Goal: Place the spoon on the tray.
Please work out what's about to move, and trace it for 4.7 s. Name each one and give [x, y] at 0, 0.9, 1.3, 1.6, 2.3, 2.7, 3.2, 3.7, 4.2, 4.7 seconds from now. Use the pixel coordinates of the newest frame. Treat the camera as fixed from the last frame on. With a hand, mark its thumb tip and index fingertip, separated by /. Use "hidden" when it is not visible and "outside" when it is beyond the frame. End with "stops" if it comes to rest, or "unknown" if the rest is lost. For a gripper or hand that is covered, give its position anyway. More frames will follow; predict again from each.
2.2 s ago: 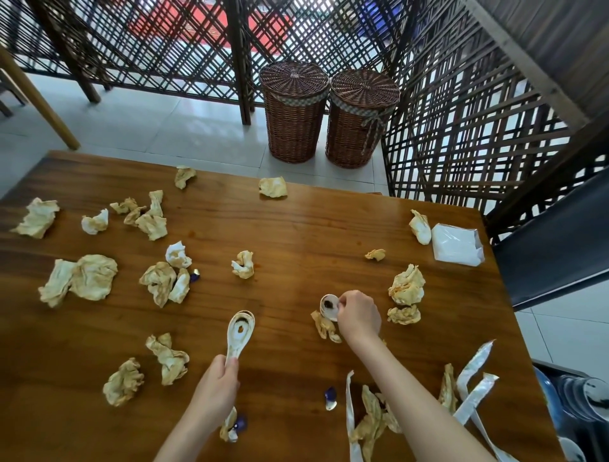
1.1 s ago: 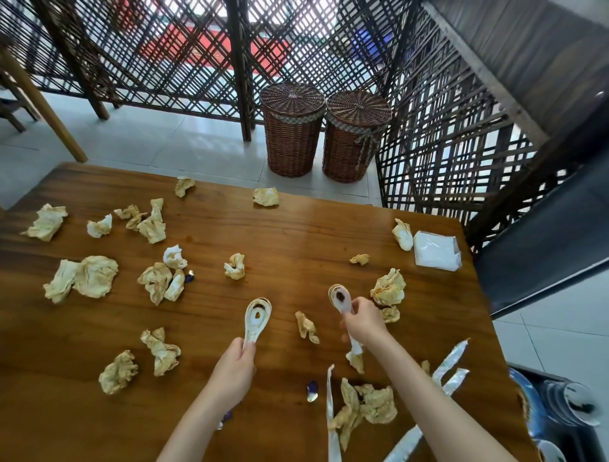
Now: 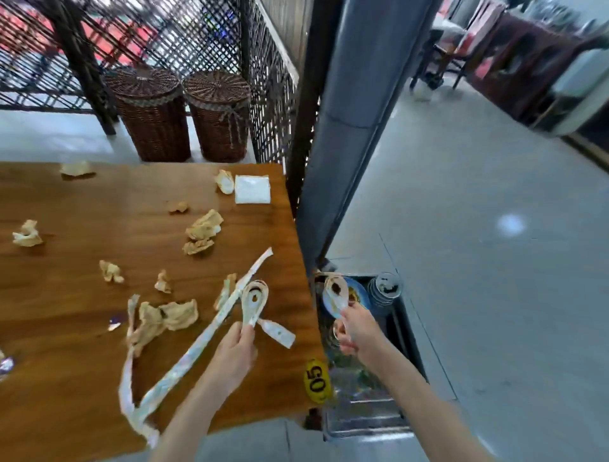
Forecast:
stack of white ceramic spoons: [253, 303] [388, 351] [377, 335] [373, 332] [370, 326] [388, 327] [390, 319] [387, 320] [392, 321] [383, 324]
white ceramic spoon with dark stain: [338, 296] [417, 349] [397, 333] [388, 325] stops
left hand: [248, 322]/[252, 339] [386, 366]/[392, 376] [381, 349]/[385, 354] [375, 344]/[380, 349] [373, 336]/[379, 341] [381, 336]/[389, 346] [390, 333]/[388, 336] [390, 333]/[385, 336] [390, 335]/[388, 338] [390, 342]/[384, 341]
right hand: [343, 314]/[335, 310] [422, 366]/[420, 367] [397, 342]/[396, 343] [385, 332]/[387, 334] [389, 327]/[395, 336] [401, 328]/[405, 336] [417, 343]/[415, 349] [422, 346]/[420, 352] stops

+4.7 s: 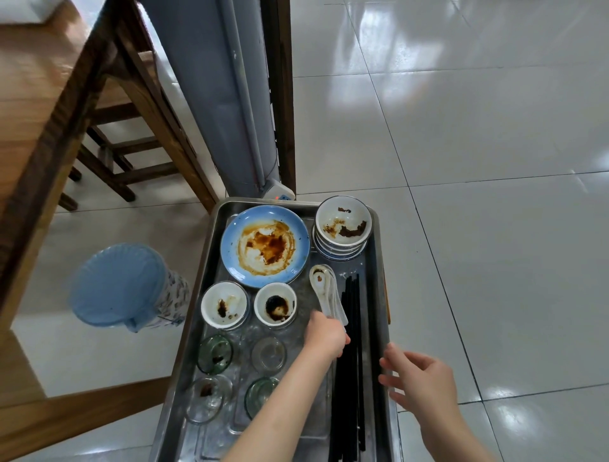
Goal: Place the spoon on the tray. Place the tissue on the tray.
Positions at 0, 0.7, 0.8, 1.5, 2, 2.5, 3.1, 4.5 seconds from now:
stack of white ceramic spoons: [322, 289] [309, 294] [310, 293] [314, 300] [314, 300] [314, 300] hidden hidden
left hand: [328, 322]/[323, 317] [312, 323]/[309, 314] [318, 320]/[312, 317] [272, 434]/[215, 268] unknown
right hand: [384, 343]/[383, 354] [381, 348]/[379, 359] [381, 347]/[379, 358] [323, 404]/[355, 295] unknown

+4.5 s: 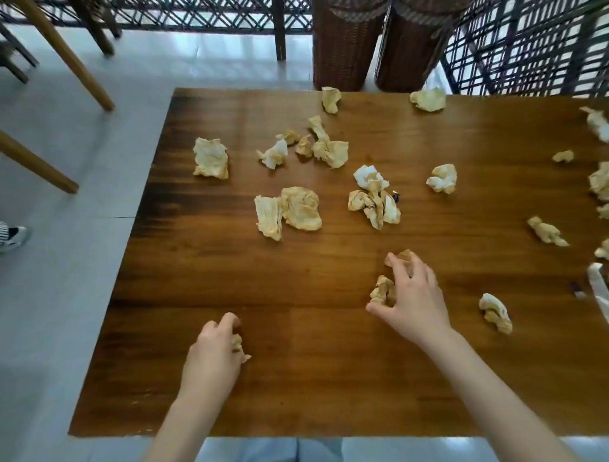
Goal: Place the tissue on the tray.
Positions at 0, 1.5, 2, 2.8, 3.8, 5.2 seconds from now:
wad of stained tissues: [238, 348] [296, 188] [248, 145] [285, 131] [339, 130] [484, 199]
wad of brown and white tissues: [383, 291] [375, 208] [365, 190] [358, 192] [387, 191] [519, 248]
squarish pale stained tissue: [210, 158] [210, 158] [205, 157] [264, 139] hidden hidden
brown and white tissue clump: [374, 197] [374, 197] [364, 178] [354, 184] [377, 187] hidden
small white stained tissue: [273, 154] [273, 154] [273, 154] [301, 159] [346, 149] hidden
long ragged stained tissue: [325, 147] [325, 147] [325, 147] [325, 147] [356, 164] hidden
left hand: [243, 346]/[239, 318] [298, 208]/[297, 188] [247, 162]/[236, 140] [309, 156]/[262, 129] [350, 150]/[335, 132] [424, 220]/[431, 194]
right hand: [363, 302]/[391, 249] [380, 207]/[379, 186] [348, 200]/[373, 165] [346, 197]/[353, 173] [374, 201]/[372, 176] [501, 255]/[510, 226]

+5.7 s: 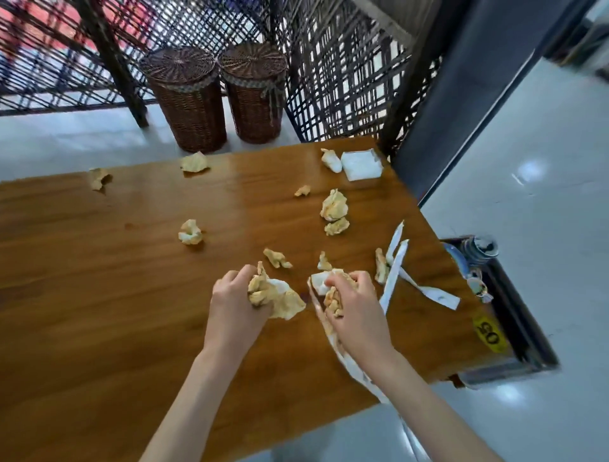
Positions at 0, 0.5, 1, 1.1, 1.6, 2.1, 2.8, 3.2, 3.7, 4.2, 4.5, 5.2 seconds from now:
wad of stained tissues: [273, 294] [400, 250] [525, 270] [547, 280] [537, 311] [503, 319] [493, 324] [498, 329] [515, 360] [527, 344] [527, 342] [562, 343]
wad of brown and white tissues: [330, 294] [440, 249] [555, 260] [569, 267] [567, 307] [515, 315] [499, 316] [506, 318] [518, 312] stops
left hand: [266, 300]/[256, 264] [391, 255]/[381, 219] [510, 272]/[511, 258] [535, 279]/[531, 267] [528, 311]/[523, 300] [498, 323]/[493, 307] [488, 327]/[484, 314] [494, 333]/[491, 320] [517, 371]/[509, 351] [528, 351]/[521, 337] [524, 357]/[512, 325] [559, 350]/[537, 311]
right hand: [321, 306]/[320, 276] [424, 257]/[425, 234] [537, 265]/[528, 247] [550, 272]/[544, 255] [555, 312]/[548, 295] [508, 317]/[502, 306] [492, 324]/[488, 301] [501, 323]/[497, 295] [527, 309]/[524, 284] [536, 313]/[531, 286] [541, 318]/[534, 289] [566, 322]/[555, 287]

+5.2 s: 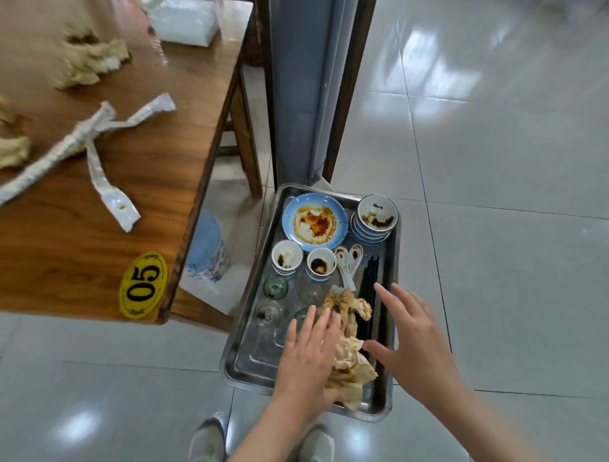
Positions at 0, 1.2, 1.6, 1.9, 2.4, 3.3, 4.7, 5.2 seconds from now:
left hand: [352, 380]/[334, 306] outside outside outside outside outside outside outside
right hand: [360, 337]/[375, 276] outside outside outside outside outside outside outside

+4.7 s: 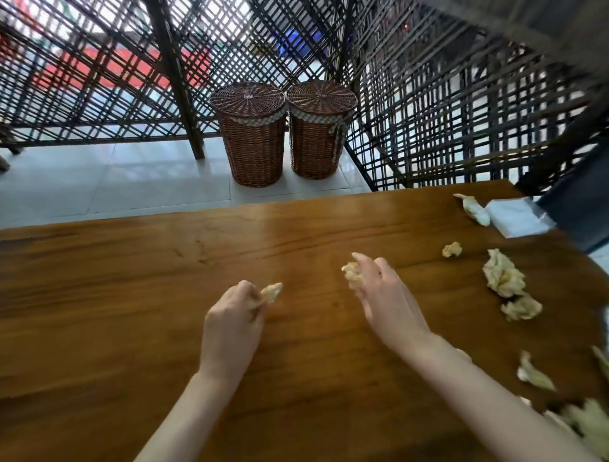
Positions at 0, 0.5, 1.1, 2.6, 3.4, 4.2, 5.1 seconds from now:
small folded brown tissue: [269, 293] outside outside outside [468, 270] [453, 254] [449, 254]
pale yellow crumpled tissue: [353, 274] [454, 373] [440, 382] [498, 421] hidden [483, 288] [452, 217]
large crumpled brown tissue: [506, 280] [506, 280] [506, 280] [506, 280] [506, 280] [501, 294] hidden
long white chopstick wrapper: outside outside outside hidden [558, 356] [583, 346] [542, 289]
left hand: [267, 311]/[263, 298] outside/[399, 448] outside outside [475, 274]/[473, 256] [457, 250]/[452, 236] [453, 252]/[451, 239]
right hand: [358, 289]/[350, 252] [481, 393]/[461, 369] [454, 390]/[453, 376] [507, 425]/[494, 412] [512, 265]/[502, 245] [509, 325]/[480, 273] [460, 226]/[466, 207]

